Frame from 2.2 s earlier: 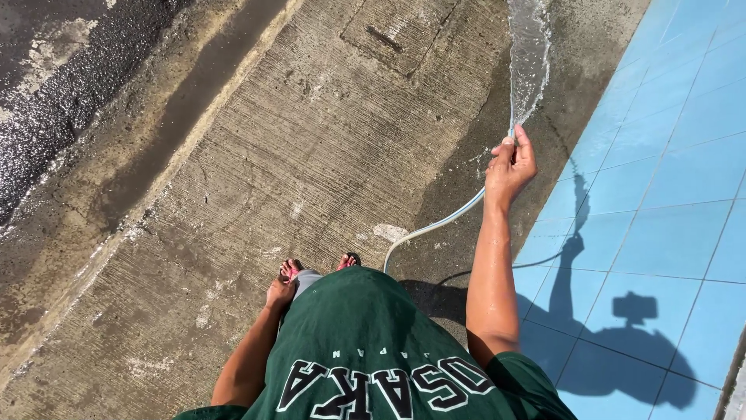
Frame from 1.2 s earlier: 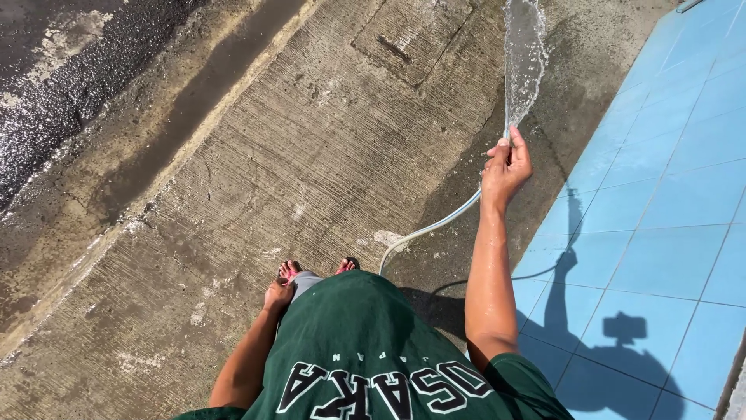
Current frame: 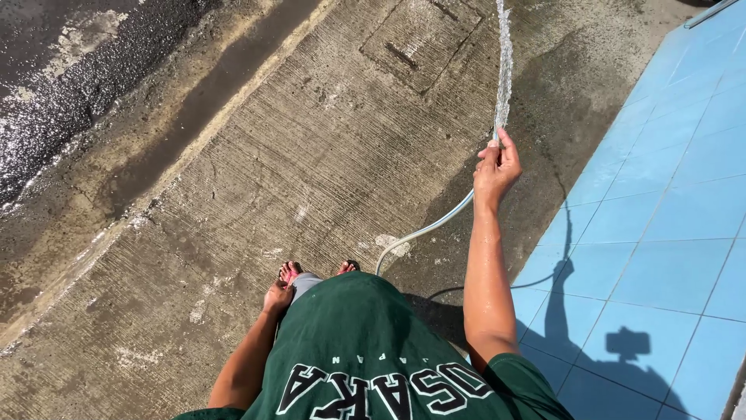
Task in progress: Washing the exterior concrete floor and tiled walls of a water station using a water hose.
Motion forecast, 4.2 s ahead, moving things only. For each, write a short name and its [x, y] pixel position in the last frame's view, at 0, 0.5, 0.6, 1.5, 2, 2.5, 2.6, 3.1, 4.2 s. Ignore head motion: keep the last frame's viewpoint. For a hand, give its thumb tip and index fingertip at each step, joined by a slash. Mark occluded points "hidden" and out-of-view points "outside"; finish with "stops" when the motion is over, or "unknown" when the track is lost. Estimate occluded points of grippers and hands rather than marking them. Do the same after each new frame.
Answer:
pale blue-white water hose: [436, 225] [430, 234] [429, 234] [431, 234] [418, 249] [424, 230] [423, 226] [422, 221] [416, 206]
left hand: [295, 279]/[291, 278] [296, 279]/[290, 279] [296, 280]/[290, 280] [296, 282]/[290, 281] [296, 282]/[290, 282] [293, 279]/[287, 279] [291, 280]/[286, 279] [280, 276]/[273, 273] [273, 271]/[270, 268]
right hand: [495, 142]/[498, 129] [480, 159]/[480, 147] [480, 160]/[479, 149] [487, 160]/[487, 149] [457, 171]/[455, 160] [483, 160]/[482, 148] [489, 155]/[489, 143] [493, 144]/[495, 131] [493, 130]/[493, 116]

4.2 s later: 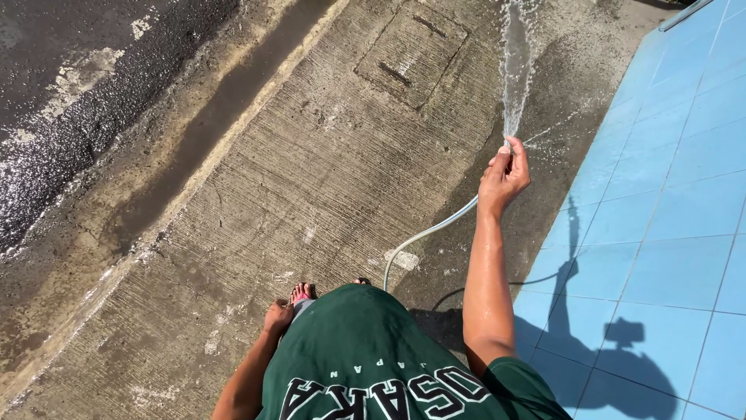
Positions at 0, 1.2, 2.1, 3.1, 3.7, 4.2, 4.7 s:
pale blue-white water hose: [436, 228] [439, 253] [498, 252] [526, 264] [520, 241] [549, 247] [528, 301]
left hand: [292, 298]/[288, 295] [290, 299]/[284, 294] [315, 289]/[304, 281] [352, 220]/[347, 210] [382, 192]/[380, 187] [384, 218]/[378, 218] [390, 220]/[386, 221]
right hand: [506, 151]/[506, 138] [510, 182]/[512, 170] [603, 201]/[608, 190] [618, 224]/[621, 215] [630, 230]/[634, 223] [625, 209]/[625, 202] [573, 253]/[568, 245]

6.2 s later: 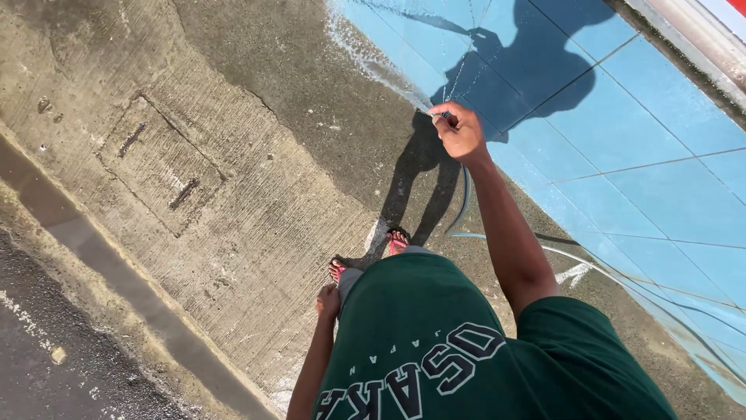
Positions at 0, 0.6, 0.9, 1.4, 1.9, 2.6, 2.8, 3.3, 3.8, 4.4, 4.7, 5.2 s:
pale blue-white water hose: [459, 217] [504, 293] [513, 319] [488, 304] [506, 260] [503, 240] [494, 233] [496, 244] [480, 240] [466, 220] [456, 207] [456, 208]
left hand: [338, 283]/[337, 278] [342, 279]/[340, 273] [334, 292]/[333, 286] [309, 320]/[307, 315] [358, 304]/[355, 297] [369, 309]/[367, 303] [370, 310]/[367, 305] [376, 308]/[371, 305] [375, 306]/[371, 304] [386, 349]/[377, 343] [370, 345]/[359, 340] [349, 322]/[339, 322]
right hand: [439, 118]/[431, 112] [512, 189]/[505, 183] [518, 219]/[510, 213] [497, 205]/[489, 199] [495, 170]/[485, 165] [497, 139]/[487, 135] [486, 132]/[474, 129] [458, 168]/[448, 167] [442, 160]/[433, 160] [432, 131]/[421, 130] [425, 116]/[415, 113] [431, 102]/[419, 100]

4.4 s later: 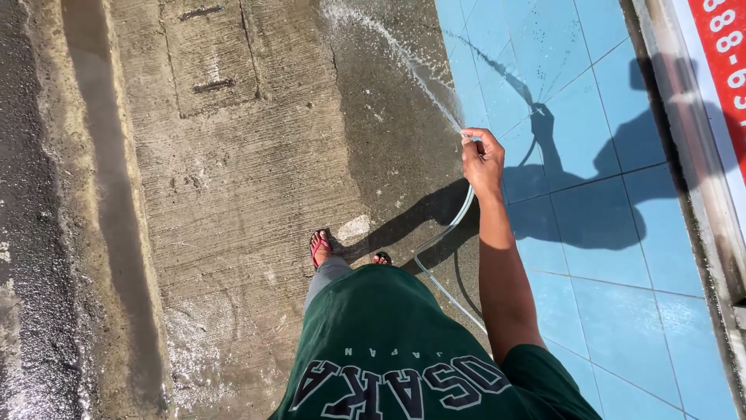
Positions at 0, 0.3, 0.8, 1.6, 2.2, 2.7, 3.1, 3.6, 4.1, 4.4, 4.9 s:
pale blue-white water hose: [450, 228] [450, 211] [451, 209] [448, 204] [459, 288] [463, 334] [446, 306] [441, 328] outside outside outside
left hand: [307, 311]/[301, 303] [297, 296]/[290, 287] [292, 266]/[284, 260] [329, 253]/[325, 254] [319, 284]/[317, 282] [314, 296]/[313, 294] [319, 307]/[316, 302] [321, 367]/[318, 360] [326, 389]/[324, 382] [336, 377]/[333, 367] outside/[354, 419]
right hand: [468, 139]/[461, 133] [472, 121]/[465, 114] [485, 110]/[478, 102] [478, 99]/[470, 91] [462, 211]/[455, 208] [470, 270]/[463, 265] [454, 238]/[447, 233] [466, 258]/[459, 252] [508, 343]/[501, 335] [517, 345]/[511, 339] [556, 365]/[549, 357]

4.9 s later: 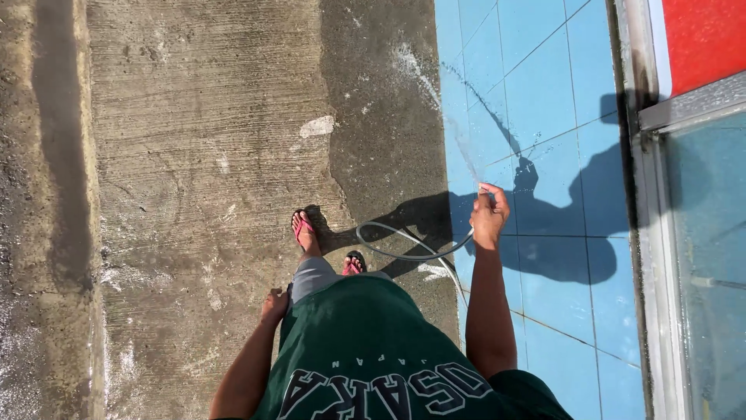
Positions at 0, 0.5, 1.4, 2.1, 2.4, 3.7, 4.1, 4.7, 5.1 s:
pale blue-white water hose: [429, 257] [419, 277] [354, 257] [308, 256] [320, 273] [340, 279] [368, 292] [252, 309] [204, 353]
left hand: [293, 282]/[289, 277] [296, 283]/[290, 282] [255, 325]/[252, 319] [247, 317]/[247, 313] [244, 336]/[244, 330] [257, 346]/[264, 345] [260, 332]/[258, 332] [250, 372]/[252, 369] [227, 399]/[232, 392]
right hand: [483, 192]/[478, 187] [447, 203]/[441, 198] [365, 178]/[359, 174] [302, 176]/[294, 169] [310, 190]/[302, 185] [361, 273]/[358, 272] [322, 251]/[317, 251] [189, 258]/[177, 262] [126, 290]/[114, 292]

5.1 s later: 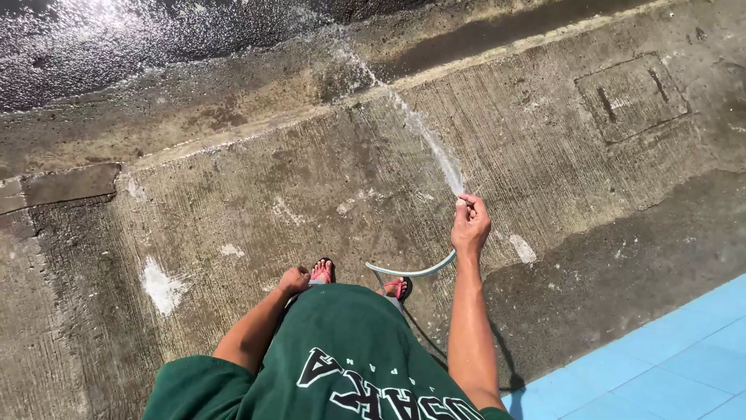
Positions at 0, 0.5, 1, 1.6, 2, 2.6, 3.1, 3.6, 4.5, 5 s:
pale blue-white water hose: [420, 272] [413, 263] [426, 269] [434, 279] [435, 274] [417, 281] [413, 283] [407, 286] [425, 281] [434, 275]
left hand: [314, 271]/[313, 269] [279, 289]/[280, 288] [297, 278]/[297, 278] [305, 278]/[306, 278] [300, 284]/[301, 282] stops
right hand: [464, 202]/[461, 195] [470, 186]/[468, 179] [497, 206]/[496, 199] [514, 219]/[514, 212] [514, 216]/[514, 209] [483, 219]/[482, 211] [476, 221]/[475, 213] [470, 226]/[468, 219] [497, 221]/[497, 214] [517, 216]/[518, 210]

